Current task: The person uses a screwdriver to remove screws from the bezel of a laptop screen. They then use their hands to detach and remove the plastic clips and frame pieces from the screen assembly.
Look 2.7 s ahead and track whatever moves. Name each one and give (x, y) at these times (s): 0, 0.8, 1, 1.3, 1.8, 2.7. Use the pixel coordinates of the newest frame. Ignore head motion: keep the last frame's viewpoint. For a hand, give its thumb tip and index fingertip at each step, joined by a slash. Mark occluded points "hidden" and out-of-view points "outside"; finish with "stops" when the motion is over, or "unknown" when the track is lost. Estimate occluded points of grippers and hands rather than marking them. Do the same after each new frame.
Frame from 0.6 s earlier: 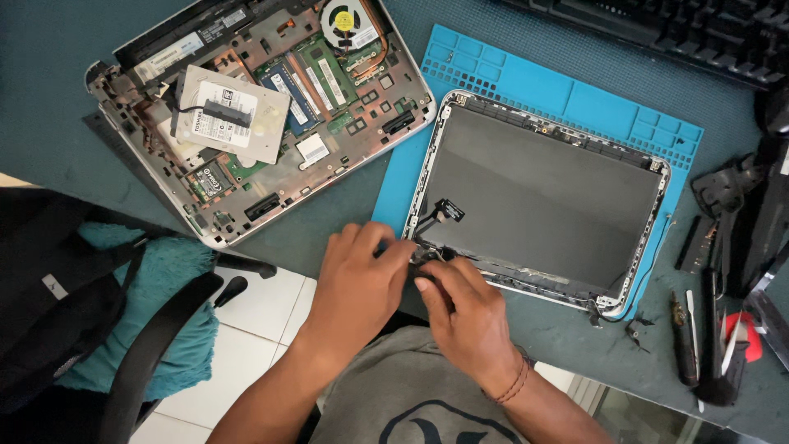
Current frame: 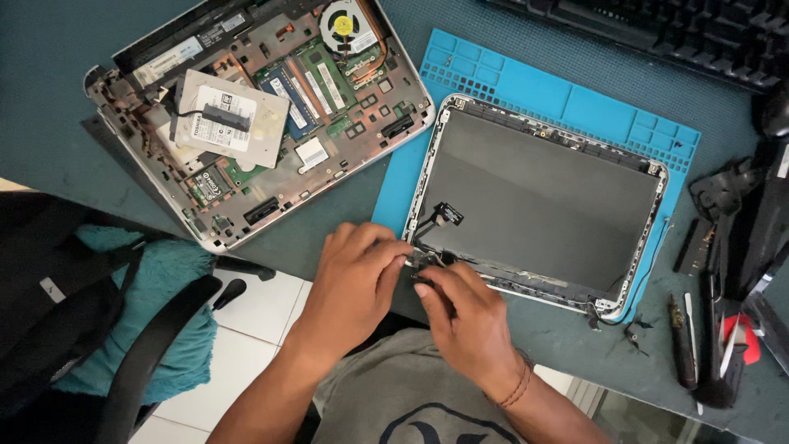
small black hinge piece: (422, 260) (417, 258) (418, 258) (418, 258) (419, 262) (458, 290)
left hand: (401, 260)/(411, 250) (400, 257)/(411, 246) (400, 257)/(410, 247) (400, 258)/(412, 247) (403, 260)/(413, 247) (442, 287)/(448, 284)
right hand: (422, 287)/(422, 274) (423, 286)/(423, 274) (421, 286)/(422, 275) (422, 286)/(422, 275) (422, 290)/(418, 278) (462, 324)/(477, 292)

